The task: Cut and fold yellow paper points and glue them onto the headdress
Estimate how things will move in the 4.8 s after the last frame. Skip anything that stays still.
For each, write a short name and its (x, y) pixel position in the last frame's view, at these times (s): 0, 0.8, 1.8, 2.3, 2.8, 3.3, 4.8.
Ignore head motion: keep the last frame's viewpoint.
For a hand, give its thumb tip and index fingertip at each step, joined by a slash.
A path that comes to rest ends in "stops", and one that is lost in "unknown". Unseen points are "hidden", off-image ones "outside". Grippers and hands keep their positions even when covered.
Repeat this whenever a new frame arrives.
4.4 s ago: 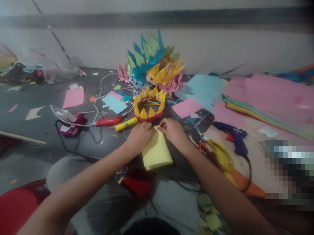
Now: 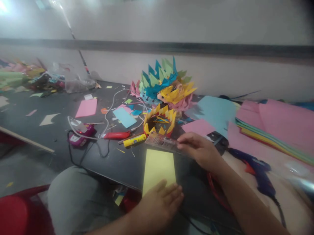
clear plastic ruler: (164, 142) (164, 164) (167, 165) (170, 164) stops
dark red marker pen: hidden hidden hidden hidden (210, 180) hidden (197, 187)
left hand: (179, 211)/(184, 196) (174, 197)/(178, 189) (166, 181)/(168, 166) (167, 182)/(169, 167) (167, 182)/(169, 166) (124, 142)/(126, 141) (167, 173)/(167, 172)
right hand: (177, 145)/(175, 143) (170, 171)/(166, 160) (187, 164)/(182, 157) (245, 175)/(240, 174) (202, 171)/(197, 168) (188, 173)/(184, 169) (180, 172)/(178, 169)

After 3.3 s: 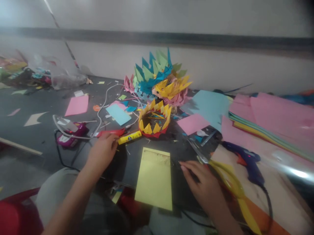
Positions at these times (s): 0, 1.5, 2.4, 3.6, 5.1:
dark red marker pen: hidden (192, 181) (189, 179) (192, 171) (169, 144)
left hand: (118, 140)/(120, 139) (163, 169)/(163, 168) (160, 167)/(160, 169) (162, 169)/(161, 168) (163, 178)/(160, 170)
right hand: (184, 168)/(180, 164) (176, 167)/(174, 164) (177, 167)/(177, 166) (177, 165)/(175, 158) (155, 144)/(158, 150)

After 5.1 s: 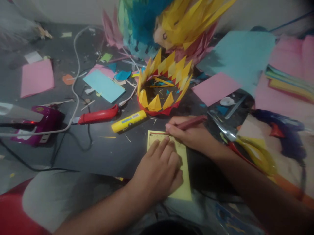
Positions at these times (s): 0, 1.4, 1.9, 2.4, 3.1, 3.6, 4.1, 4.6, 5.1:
folded yellow paper sheet: (169, 164) (169, 164) (169, 164) (167, 164) (166, 151) (165, 134) (165, 138) stops
clear plastic ruler: (178, 143) (180, 144) (182, 141) (182, 144) (183, 138) (179, 141) (171, 142) stops
dark red marker pen: (188, 124) (192, 124) (227, 150) (214, 140) (242, 154) (227, 159) (208, 146) (207, 141) (208, 144)
left hand: (181, 169)/(174, 157) (180, 169)/(175, 160) (180, 170)/(172, 160) (161, 184)/(164, 169) (177, 175)/(171, 168) (165, 171)/(167, 171) (165, 167)/(169, 167) (162, 155)/(165, 157) (163, 155)/(165, 156)
right hand: (167, 125)/(170, 134) (171, 124)/(175, 133) (207, 143)/(197, 137) (197, 149)/(201, 139) (210, 152)/(224, 147) (203, 154)/(213, 151) (191, 148)/(194, 143) (189, 147)/(191, 141) (190, 147)/(195, 143)

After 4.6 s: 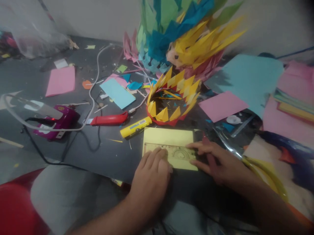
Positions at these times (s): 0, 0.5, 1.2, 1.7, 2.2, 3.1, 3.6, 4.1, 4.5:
clear plastic ruler: (173, 153) (173, 154) (173, 154) (172, 154) (172, 155) (173, 153) (173, 153) (176, 157) (181, 161)
dark red marker pen: (210, 157) (212, 160) (212, 161) (188, 148) (165, 137) (185, 133) (195, 130) (201, 156) (220, 165)
left hand: (165, 165)/(167, 167) (166, 165)/(168, 167) (167, 165)/(168, 166) (175, 174)/(168, 164) (181, 204)/(165, 169) (182, 204)/(166, 169) (183, 206)/(167, 169) (173, 161)/(165, 150) (146, 154)/(151, 149)
right hand: (193, 161)/(194, 154) (193, 161)/(198, 158) (192, 162)/(196, 158) (168, 145)/(160, 146) (152, 139)/(152, 143) (174, 135)/(177, 140) (179, 129)/(181, 136) (188, 161)/(186, 153) (205, 174)/(207, 160)

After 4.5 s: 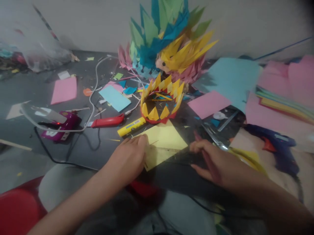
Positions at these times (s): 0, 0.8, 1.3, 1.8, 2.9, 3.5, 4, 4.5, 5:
folded yellow paper sheet: (159, 144) (155, 152) (153, 150) stops
dark red marker pen: (206, 155) (206, 158) (206, 159) (206, 158) (195, 148) (173, 150) (184, 150) (190, 146) (193, 145)
left hand: (141, 150)/(146, 145) (138, 158)/(145, 150) (143, 159)/(150, 152) (159, 168)/(163, 165) (159, 167)/(164, 163) (160, 166)/(162, 167) (159, 167)/(161, 169) (160, 167)/(162, 168) (159, 166)/(162, 164)
right hand: (194, 164)/(195, 152) (190, 161)/(194, 153) (193, 162)/(197, 156) (192, 161)/(195, 153) (179, 145)/(168, 140) (162, 149)/(156, 151) (172, 148)/(167, 152) (178, 145)/(173, 150) (180, 142)/(176, 149)

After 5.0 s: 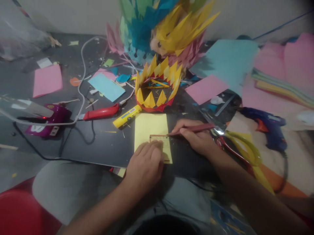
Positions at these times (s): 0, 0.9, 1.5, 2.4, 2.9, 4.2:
folded yellow paper sheet: (153, 138) (154, 139) (149, 149) stops
clear plastic ruler: (176, 144) (182, 130) (173, 138) stops
dark red marker pen: (193, 130) (217, 139) (196, 146) (197, 142) (197, 142) (172, 129)
left hand: (159, 154)/(162, 151) (138, 142)/(136, 138) (157, 165)/(155, 168) (167, 152)/(167, 151) (167, 152)/(167, 152) (165, 150)/(166, 154)
right hand: (180, 128)/(175, 135) (198, 144)/(198, 129) (183, 147)/(180, 137) (184, 145)/(182, 137) (186, 145)/(183, 137) (161, 130)/(154, 129)

